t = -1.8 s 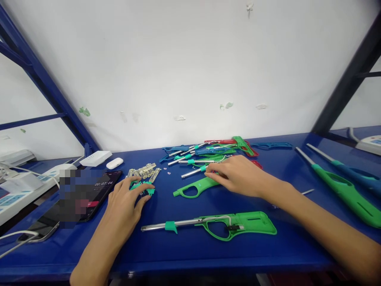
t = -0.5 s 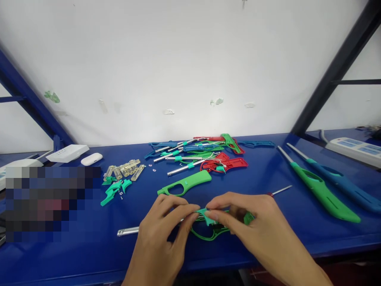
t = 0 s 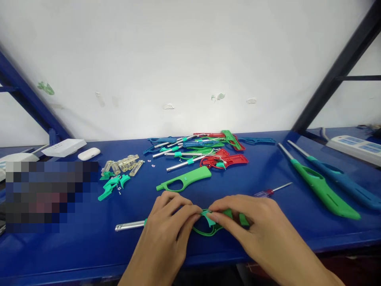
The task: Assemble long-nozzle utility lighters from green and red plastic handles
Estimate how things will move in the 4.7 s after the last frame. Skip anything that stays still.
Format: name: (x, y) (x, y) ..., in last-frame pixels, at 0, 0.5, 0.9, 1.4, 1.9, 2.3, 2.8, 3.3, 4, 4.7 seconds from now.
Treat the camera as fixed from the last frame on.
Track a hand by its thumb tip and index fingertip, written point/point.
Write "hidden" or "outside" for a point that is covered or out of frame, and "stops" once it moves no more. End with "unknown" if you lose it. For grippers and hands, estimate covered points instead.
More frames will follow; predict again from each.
left hand: (196, 211)/(205, 216) (193, 211)/(205, 212) (187, 211)/(203, 211) (190, 212)/(201, 214) (191, 215)/(201, 214) (191, 215)/(202, 215) (189, 214)/(201, 214) (187, 213)/(202, 210) (187, 216)/(201, 212) (186, 217)/(202, 213)
right hand: (212, 211)/(208, 213) (223, 222)/(222, 222) (222, 222)/(217, 223) (223, 219)/(220, 225) (226, 226)/(214, 220) (219, 218)/(217, 220) (218, 217)/(218, 220) (220, 212)/(219, 219) (220, 211)/(221, 217) (220, 219)/(221, 220)

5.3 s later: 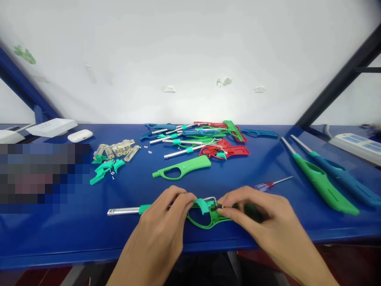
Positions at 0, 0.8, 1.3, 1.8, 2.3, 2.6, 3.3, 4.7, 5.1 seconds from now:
teal plastic trigger: (202, 206) (209, 203) (209, 206) (209, 205) (211, 207) stops
left hand: (182, 203)/(200, 200) (185, 201)/(204, 193) (186, 198)/(207, 199) (187, 197)/(206, 200) (189, 201)/(208, 202) (199, 205)/(209, 204) (200, 203)/(206, 210) (188, 205)/(204, 203) (188, 206)/(208, 206)
right hand: (220, 208)/(221, 209) (223, 205)/(226, 212) (222, 209)/(228, 212) (222, 209)/(227, 213) (224, 208)/(229, 214) (225, 207)/(231, 214) (226, 211)/(231, 223) (225, 214)/(216, 213) (226, 213)/(213, 212)

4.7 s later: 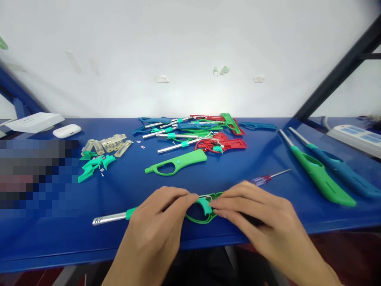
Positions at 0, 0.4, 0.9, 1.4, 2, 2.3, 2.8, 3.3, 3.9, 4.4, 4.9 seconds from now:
teal plastic trigger: (205, 206) (204, 206) (205, 205) (206, 204) (205, 205) (205, 206) (206, 206) (206, 204) (207, 206) (203, 217) (200, 225)
open green lighter body with metal nozzle: (197, 211) (197, 210) (198, 209) (197, 207) (197, 207) (197, 208) (197, 209) (197, 207) (198, 208) (196, 219) (193, 225)
left hand: (181, 202)/(198, 200) (181, 203)/(202, 202) (198, 207)/(201, 205) (199, 211)/(201, 206) (199, 215)/(200, 209) (201, 212)/(203, 205) (200, 222)/(209, 213) (201, 220)/(209, 209) (201, 221)/(211, 211) (192, 230)/(212, 224) (184, 240)/(213, 231)
right hand: (220, 210)/(211, 210) (221, 209)/(207, 208) (225, 213)/(206, 201) (221, 199)/(213, 200) (216, 198)/(215, 200) (214, 198)/(225, 206) (220, 201)/(219, 204) (234, 211)/(223, 211) (240, 212)/(221, 209) (242, 224)/(225, 224) (237, 234)/(221, 232)

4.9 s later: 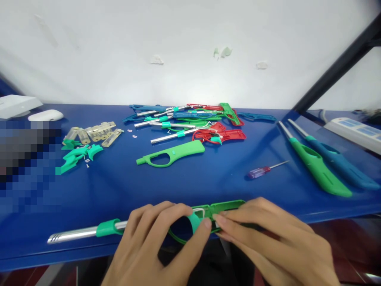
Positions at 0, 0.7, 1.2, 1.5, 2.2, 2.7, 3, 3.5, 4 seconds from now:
left hand: (179, 238)/(210, 227) (182, 240)/(204, 222) (186, 236)/(207, 223) (185, 229)/(206, 226) (184, 233)/(203, 230) (194, 243)/(203, 230) (188, 241)/(202, 230) (187, 235)/(200, 233) (166, 234)/(177, 210)
right hand: (237, 231)/(219, 228) (232, 236)/(215, 237) (228, 237)/(211, 234) (233, 233)/(212, 233) (238, 230)/(216, 232) (224, 248)/(213, 230) (223, 243)/(212, 230) (224, 243)/(213, 232) (221, 242)/(211, 224)

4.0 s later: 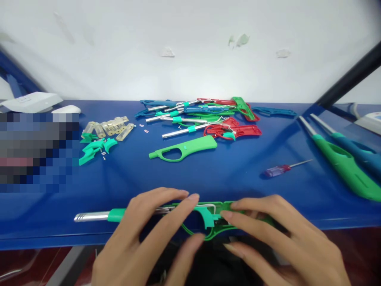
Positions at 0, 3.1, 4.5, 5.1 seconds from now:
teal plastic trigger: (207, 217) (209, 192) (213, 195) (214, 194)
open green lighter body with metal nozzle: (199, 216) (198, 196) (203, 195) (203, 193)
right hand: (236, 236)/(224, 217) (216, 197)/(208, 199) (217, 200)/(213, 198) (214, 196)/(207, 194)

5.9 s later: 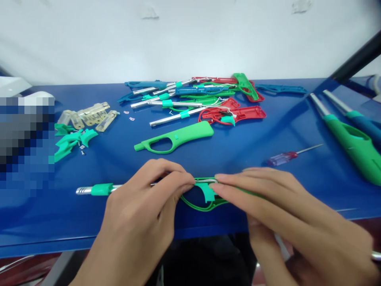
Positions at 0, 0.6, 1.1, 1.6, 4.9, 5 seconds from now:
teal plastic trigger: (207, 191) (209, 190) (209, 191) (207, 190) (206, 183) (206, 183)
open green lighter body with metal nozzle: (196, 189) (195, 189) (196, 190) (195, 186) (194, 180) (194, 180)
left hand: (187, 182)/(197, 186) (197, 202)/(213, 192) (198, 200)/(209, 188) (200, 203)/(211, 186) unknown
right hand: (251, 219)/(220, 199) (251, 217)/(218, 198) (270, 186)/(301, 197) (217, 131)/(209, 129) (119, 120)/(119, 107) (119, 121)/(119, 108)

